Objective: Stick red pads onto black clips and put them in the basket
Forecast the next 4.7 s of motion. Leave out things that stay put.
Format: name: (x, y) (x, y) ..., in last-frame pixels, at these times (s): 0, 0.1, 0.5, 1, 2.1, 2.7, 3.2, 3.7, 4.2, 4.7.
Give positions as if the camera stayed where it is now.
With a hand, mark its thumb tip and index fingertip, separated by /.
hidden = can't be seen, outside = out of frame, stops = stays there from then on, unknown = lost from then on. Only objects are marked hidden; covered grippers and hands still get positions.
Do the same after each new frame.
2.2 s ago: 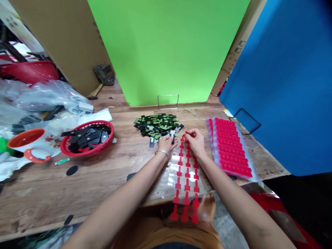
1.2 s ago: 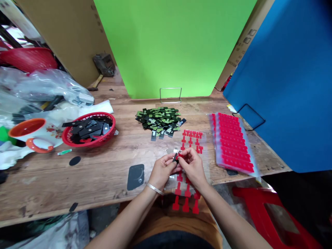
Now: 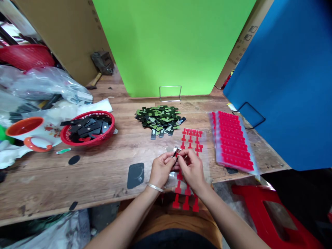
red adhesive pad: hidden hidden hidden hidden hidden hidden hidden hidden (193, 129) (187, 147)
left hand: (180, 157)/(177, 154) (180, 158)/(178, 154) (182, 158)/(180, 154) (180, 157)/(179, 153) (150, 129)/(152, 126) (156, 126)/(155, 123) (187, 136)/(185, 131) (186, 136)/(185, 130) (186, 137)/(186, 130) (153, 118)/(153, 116)
right hand: (181, 158)/(180, 157) (182, 157)/(181, 156) (184, 152)/(184, 154) (183, 152)/(192, 141) (190, 146)/(187, 146) (191, 131)/(188, 132) (189, 130)/(189, 131) (188, 130)/(188, 130) (194, 129)/(192, 129) (189, 147)/(191, 147)

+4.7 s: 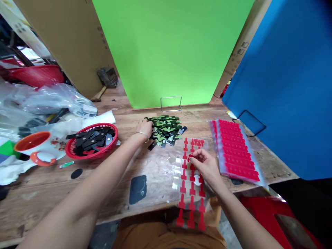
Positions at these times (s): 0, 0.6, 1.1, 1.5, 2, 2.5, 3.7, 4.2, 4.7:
black clip: hidden (157, 131) (177, 172) (177, 172) (177, 172) (178, 172) (181, 173) (181, 181) hidden
red adhesive pad: (189, 158) (187, 164) (182, 171) (182, 171) (181, 171) (179, 172) (182, 170) (182, 172) hidden
left hand: (155, 129)/(155, 127) (159, 135)/(157, 138) (182, 179)/(180, 170) (183, 179)/(182, 170) (183, 179)/(183, 170) (182, 174)/(182, 170) (185, 177)/(185, 172) (186, 180)/(187, 177) unknown
right hand: (192, 158)/(194, 157) (188, 166)/(191, 164) (182, 173)/(184, 170) (181, 173)/(183, 170) (181, 173)/(183, 170) (182, 173)/(182, 172) (184, 170)/(188, 162) (185, 167)/(184, 176) (191, 166)/(186, 172)

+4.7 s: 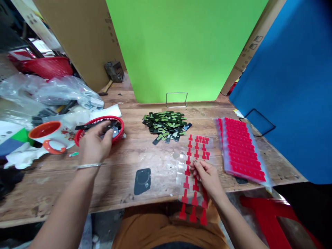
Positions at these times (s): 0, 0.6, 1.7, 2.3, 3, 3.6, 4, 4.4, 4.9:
black clip: (157, 140) (157, 140) (157, 140) (157, 140) (156, 137) (179, 166) stops
red adhesive pad: hidden hidden hidden (202, 141) (190, 161) (185, 164) stops
right hand: (196, 162)/(191, 167) (205, 138)/(202, 139) (200, 137)/(202, 137) (204, 143)/(205, 142) (191, 164)/(193, 162) (184, 165)/(188, 163) (183, 165)/(187, 164) stops

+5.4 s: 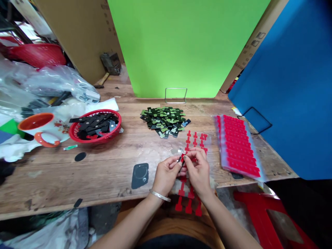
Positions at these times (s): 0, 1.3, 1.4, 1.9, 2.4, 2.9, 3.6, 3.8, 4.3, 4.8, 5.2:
black clip: (181, 160) (186, 168) (186, 168) (168, 154) hidden hidden hidden hidden hidden hidden hidden
red adhesive pad: (183, 157) (188, 161) (188, 161) (170, 152) hidden hidden hidden hidden hidden hidden hidden
black clip: hidden hidden hidden hidden hidden (157, 136) (157, 150) (170, 152) (197, 134) (201, 132) (200, 131)
left hand: (185, 163)/(184, 158) (190, 167)/(191, 163) (190, 167)/(191, 163) (168, 154)/(169, 156) (143, 143)/(144, 141) (150, 157)/(152, 153) (158, 154)/(156, 153) (173, 154)/(170, 152) (200, 134)/(198, 135) (204, 131)/(204, 132) (201, 130)/(202, 132)
right hand: (188, 157)/(187, 158) (194, 156)/(190, 163) (195, 155)/(190, 163) (189, 158)/(185, 165) (171, 144)/(168, 146) (162, 139)/(163, 138) (203, 142)/(201, 142) (213, 136)/(209, 136) (206, 134)/(206, 135) (208, 136)/(206, 135) (209, 136)/(206, 135)

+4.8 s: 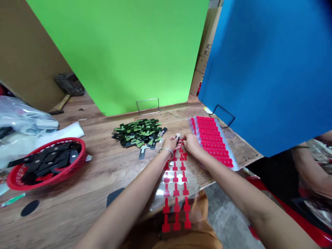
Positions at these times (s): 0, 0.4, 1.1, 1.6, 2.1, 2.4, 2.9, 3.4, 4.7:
black clip: (177, 139) (177, 139) (175, 139) (167, 170) (166, 174) stops
red adhesive pad: (183, 141) (182, 141) (190, 137) (175, 165) (171, 169) (170, 169) stops
left hand: (180, 137)/(180, 139) (178, 137)/(179, 139) (179, 137)/(178, 138) (170, 174)/(168, 164) (172, 178)/(171, 167) (172, 179)/(171, 167) (172, 180)/(172, 167) (171, 174)/(171, 168) (170, 174)/(170, 168)
right hand: (185, 141)/(183, 141) (186, 141)/(183, 141) (190, 139)/(190, 139) (174, 169)/(178, 165) (171, 172)/(173, 169) (171, 173)/(172, 170) (170, 172)/(172, 170) (171, 172)/(171, 172) (171, 167)/(171, 163)

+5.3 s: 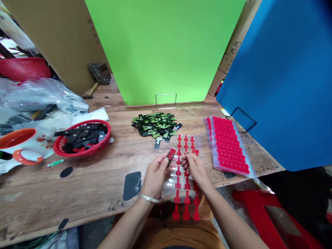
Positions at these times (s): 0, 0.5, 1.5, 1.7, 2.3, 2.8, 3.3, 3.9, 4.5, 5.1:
black clip: (157, 144) (157, 144) (157, 144) (157, 144) (157, 144) (159, 149) (161, 154) (167, 167) stops
red adhesive pad: hidden hidden (195, 151) (196, 151) (202, 148) (180, 165) (176, 168) (172, 167) stops
left hand: (170, 158)/(170, 151) (126, 142)/(124, 138) (195, 164)/(194, 149) (195, 164)/(194, 149) (196, 164)/(195, 150) (160, 146)/(156, 142) (163, 157)/(163, 156) (172, 173)/(171, 164) stops
right hand: (187, 153)/(183, 161) (168, 155)/(165, 156) (199, 151)/(197, 151) (199, 151)/(197, 152) (203, 149)/(204, 148) (182, 166)/(185, 166) (177, 168)/(182, 167) (173, 169)/(175, 167) stops

